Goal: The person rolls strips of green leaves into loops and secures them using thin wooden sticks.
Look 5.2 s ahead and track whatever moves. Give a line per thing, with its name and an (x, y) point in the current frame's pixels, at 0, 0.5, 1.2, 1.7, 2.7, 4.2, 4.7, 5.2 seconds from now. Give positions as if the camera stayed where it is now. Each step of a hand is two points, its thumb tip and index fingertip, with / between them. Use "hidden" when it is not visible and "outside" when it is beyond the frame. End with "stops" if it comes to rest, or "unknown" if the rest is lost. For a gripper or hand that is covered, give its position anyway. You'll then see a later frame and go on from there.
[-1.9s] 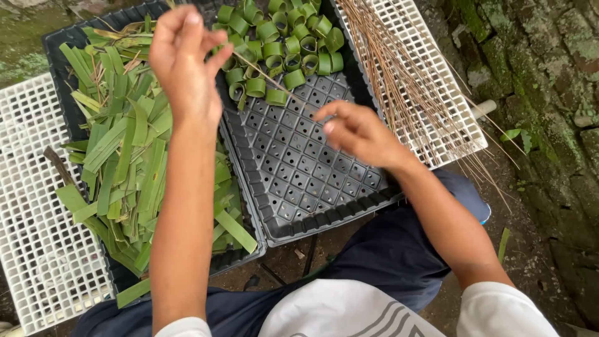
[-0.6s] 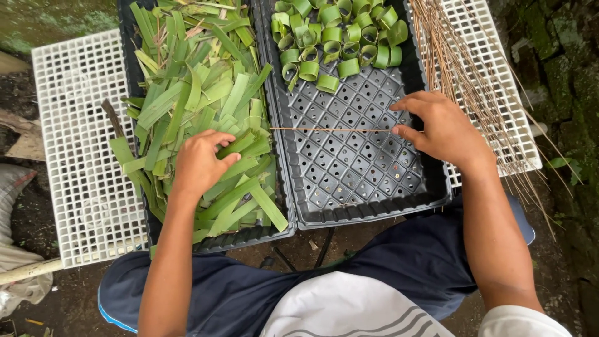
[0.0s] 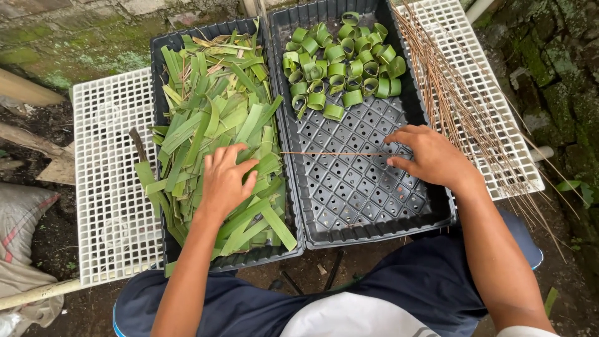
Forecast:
green leaf strip: hidden hidden (327, 134) (341, 137) (354, 150) (355, 142) stops
left hand: (252, 173)/(255, 166) (246, 170)/(252, 166) (327, 117)/(322, 115) (334, 127)/(334, 120) (340, 136)/(357, 139) (354, 157)/(354, 152) (354, 155)/(355, 148) (352, 153)/(352, 143)
right hand: (387, 161)/(386, 143) (389, 164)/(387, 143) (351, 159)/(351, 142) (349, 162)/(345, 162) (358, 156)/(356, 158) (356, 158)/(357, 154) (354, 154)/(356, 156) (351, 148)/(354, 152)

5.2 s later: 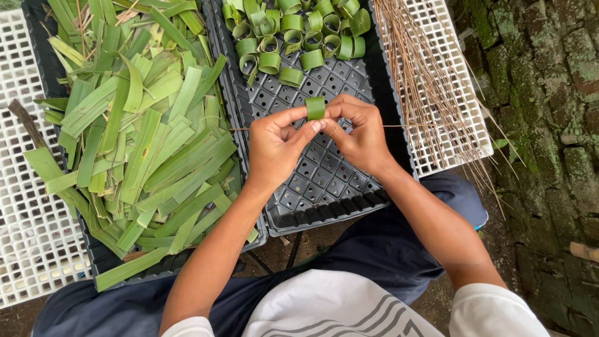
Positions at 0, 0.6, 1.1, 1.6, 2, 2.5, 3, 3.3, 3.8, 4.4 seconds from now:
thin brown wooden stick: (315, 127) (315, 127) (423, 129) (409, 157) (399, 158) (320, 136) (383, 157) (395, 160) (395, 162) (414, 156)
green leaf strip: (315, 108) (253, 89) (244, 84) (300, 112) (303, 115) (303, 119) (305, 121) (306, 125) (306, 124) (301, 117)
left hand: (317, 124)/(316, 112) (258, 100)/(259, 94) (247, 94)/(250, 88) (307, 125)/(309, 116) (308, 130)/(309, 120) (306, 132)/(307, 122) (307, 135)/(308, 126) (305, 135)/(312, 130) (302, 132)/(312, 129) (297, 131)/(305, 124)
right hand: (315, 118)/(319, 123) (295, 118)/(293, 98) (315, 111)/(306, 109) (328, 127)/(321, 127) (322, 129)/(319, 132) (324, 135)/(321, 138) (323, 136)/(321, 140) (324, 138)/(320, 143) (319, 133)/(317, 136) (324, 129)/(318, 133)

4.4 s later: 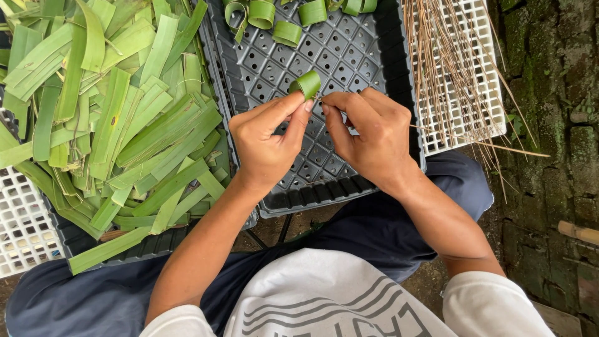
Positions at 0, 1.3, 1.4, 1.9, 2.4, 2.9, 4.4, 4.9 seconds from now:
thin brown wooden stick: (431, 134) (325, 115) (324, 115) (323, 114) (325, 113) (328, 109) (331, 106) hidden
green leaf strip: (306, 84) (316, 105) (317, 105) (316, 105) (318, 103) (320, 99) (319, 93) (307, 83)
left hand: (300, 100)/(310, 93) (308, 113)/(315, 112) (308, 113)/(315, 112) (308, 112)/(315, 111) (309, 112)/(315, 110) (312, 115)/(314, 101) (311, 108)/(318, 104) (303, 99)/(308, 92)
right hand: (333, 100)/(325, 104) (325, 110)/(322, 118) (325, 112)/(323, 119) (322, 108)/(318, 119) (324, 109)/(319, 119) (328, 100)/(328, 113) (331, 98)/(331, 109) (327, 102)/(342, 83)

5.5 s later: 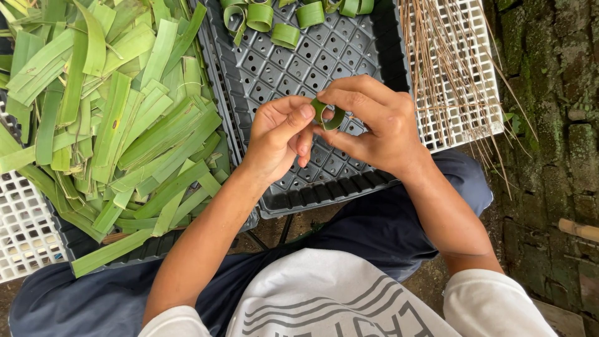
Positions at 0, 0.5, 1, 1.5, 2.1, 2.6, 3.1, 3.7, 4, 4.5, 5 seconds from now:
thin brown wooden stick: hidden hidden (422, 40) (399, 45) (482, 146) (484, 139) (484, 141) (487, 137) (492, 137) (537, 110) hidden
green leaf strip: (328, 112) (320, 97) (297, 37) outside stops
green leaf strip: hidden hidden hidden hidden hidden hidden hidden hidden hidden (240, 83) (343, 83)
left hand: (311, 111)/(318, 112) (309, 107)/(314, 101) (290, 16)/outside (173, 136)/(171, 118) (160, 127)/(164, 110) (180, 129)/(178, 103) (150, 121)/(162, 111) (168, 129)/(161, 109) (158, 128)/(152, 106) (231, 81)/(225, 76) (331, 78)/(327, 62)
right hand: (311, 123)/(321, 98) (317, 135)/(332, 69) (438, 49)/(420, 33) (411, 62)/(398, 50) (403, 68)/(390, 68) (401, 69)/(392, 67) (403, 74)/(391, 72) (410, 74)/(400, 66) (409, 75)/(398, 70) (411, 98)/(416, 62) (362, 112)/(352, 115)

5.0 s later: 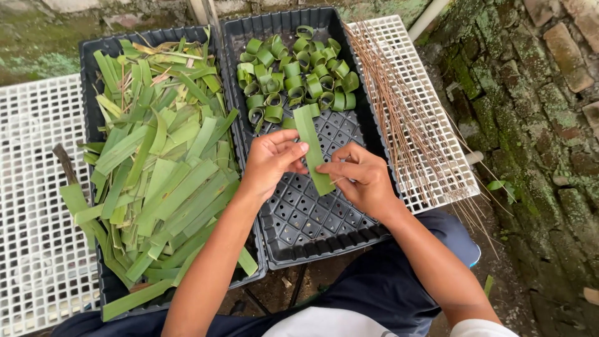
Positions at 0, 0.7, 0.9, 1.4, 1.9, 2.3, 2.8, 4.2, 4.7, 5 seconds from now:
thin brown wooden stick: hidden hidden hidden hidden hidden hidden hidden (339, 166) (349, 162) (390, 186)
green leaf strip: (314, 150) (315, 156) (317, 158) (317, 162) (316, 162) (317, 162) (316, 157) (318, 155) (300, 151) (300, 154)
left hand: (307, 147)/(305, 137) (303, 147)/(308, 137) (303, 150)/(314, 145) (299, 156)/(318, 154) (297, 160)/(319, 157) (301, 160)/(320, 157) (314, 164)/(315, 163) (324, 166)/(325, 158) (304, 158)/(310, 156) (308, 162)/(312, 157)
right hand: (326, 167)/(319, 170) (321, 162)/(322, 170) (320, 161)/(322, 173) (321, 165)/(320, 172) (330, 168)/(316, 163) (321, 176)/(319, 169) (320, 173)/(320, 169) (320, 162)/(322, 168) (353, 166)/(340, 155) (329, 163)/(325, 163)

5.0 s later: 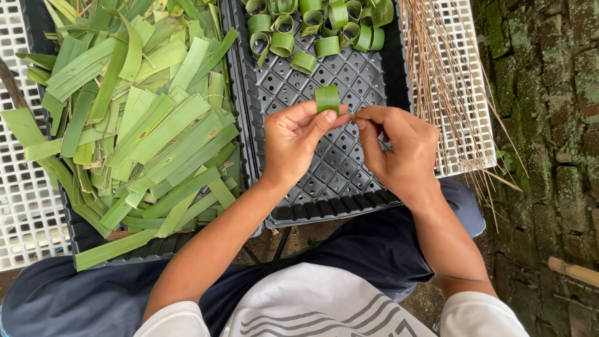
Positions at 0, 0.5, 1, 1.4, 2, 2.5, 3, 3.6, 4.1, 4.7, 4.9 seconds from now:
thin brown wooden stick: (438, 152) (435, 149) (426, 153) (421, 151) (337, 123) (340, 118) (345, 123) (347, 121) (346, 122) (347, 122) (350, 119)
green leaf strip: (327, 99) (331, 101) (331, 102) (332, 102) (333, 113) (336, 105) (339, 107) stops
left hand: (336, 111)/(342, 104) (338, 117)/(345, 106) (338, 116)/(342, 100) (337, 117)/(343, 108) (327, 123)/(343, 126) (332, 117)/(343, 116) (326, 118)/(342, 107) (330, 117)/(340, 116) (332, 119)/(339, 118) stops
right hand: (362, 114)/(358, 114) (355, 119)/(351, 122) (353, 118)/(349, 120) (353, 119)/(348, 124) (349, 124)/(342, 130) (351, 118)/(345, 120) (351, 113)/(349, 122) (351, 112)/(349, 124) (348, 116)/(348, 125) (348, 117)/(351, 124) (352, 119)/(356, 122)

